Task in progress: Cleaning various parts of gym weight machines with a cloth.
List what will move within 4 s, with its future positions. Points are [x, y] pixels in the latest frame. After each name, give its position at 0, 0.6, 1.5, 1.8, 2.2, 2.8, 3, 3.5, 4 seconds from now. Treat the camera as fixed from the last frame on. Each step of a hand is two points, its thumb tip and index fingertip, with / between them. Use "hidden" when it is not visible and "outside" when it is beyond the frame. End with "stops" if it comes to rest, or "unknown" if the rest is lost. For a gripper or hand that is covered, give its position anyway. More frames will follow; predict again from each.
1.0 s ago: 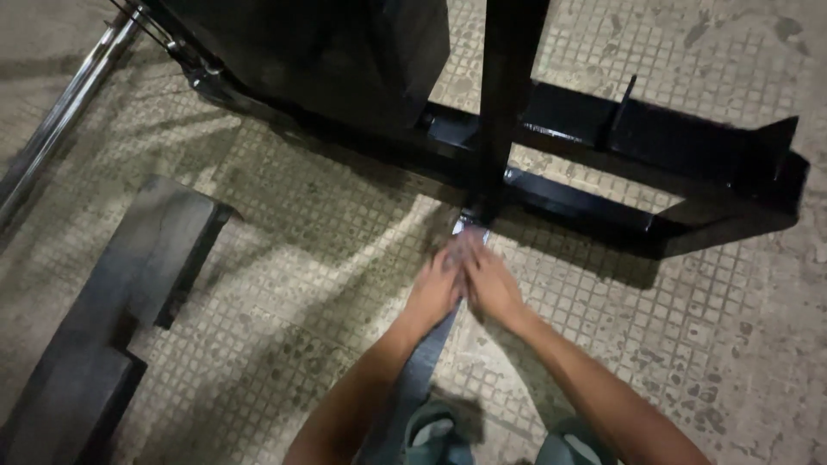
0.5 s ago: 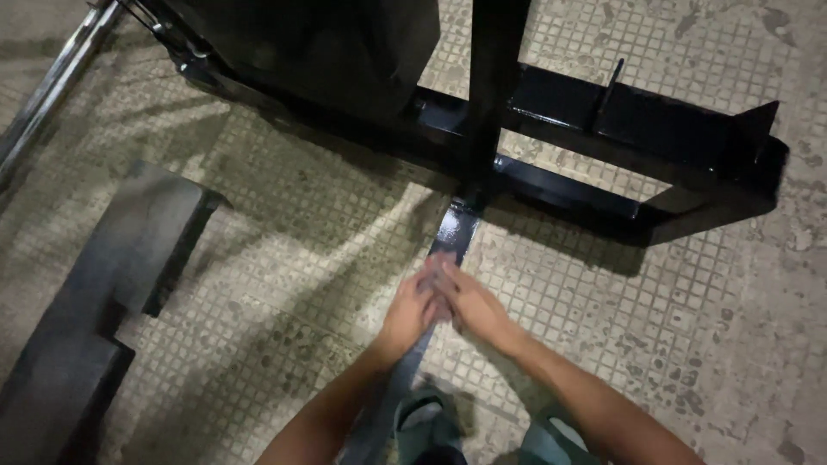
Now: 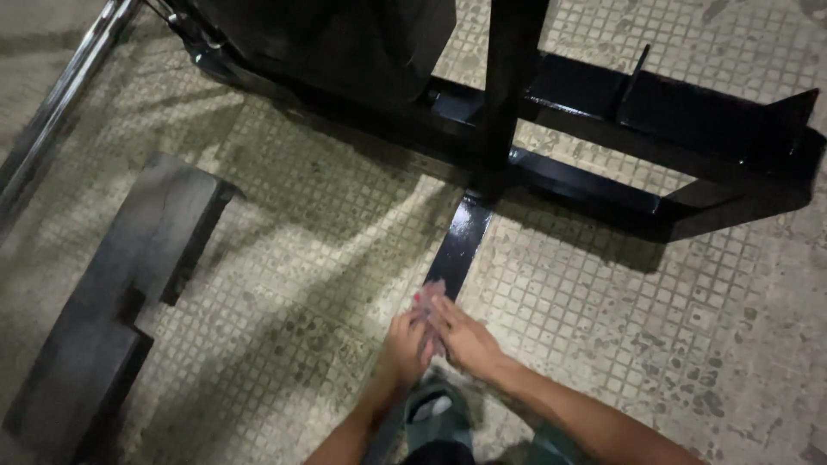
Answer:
gray and red patterned cloth: [430, 305] [437, 276] [455, 247] [465, 223] [474, 226] [501, 175] [542, 107] [549, 73] [548, 76]
left hand: [429, 341]/[428, 317] [434, 316]/[437, 295] [455, 296]/[447, 259] [465, 266]/[461, 235] [469, 260]/[472, 241] [494, 223]/[496, 199] [520, 181]/[533, 145] [521, 144]/[530, 91] [524, 151]/[539, 92]
right hand: [446, 332]/[430, 302] [446, 310]/[435, 282] [464, 283]/[454, 258] [470, 253]/[462, 230] [481, 255]/[469, 226] [507, 222]/[501, 194] [539, 176]/[541, 138] [529, 130]/[546, 85] [535, 135]/[561, 76]

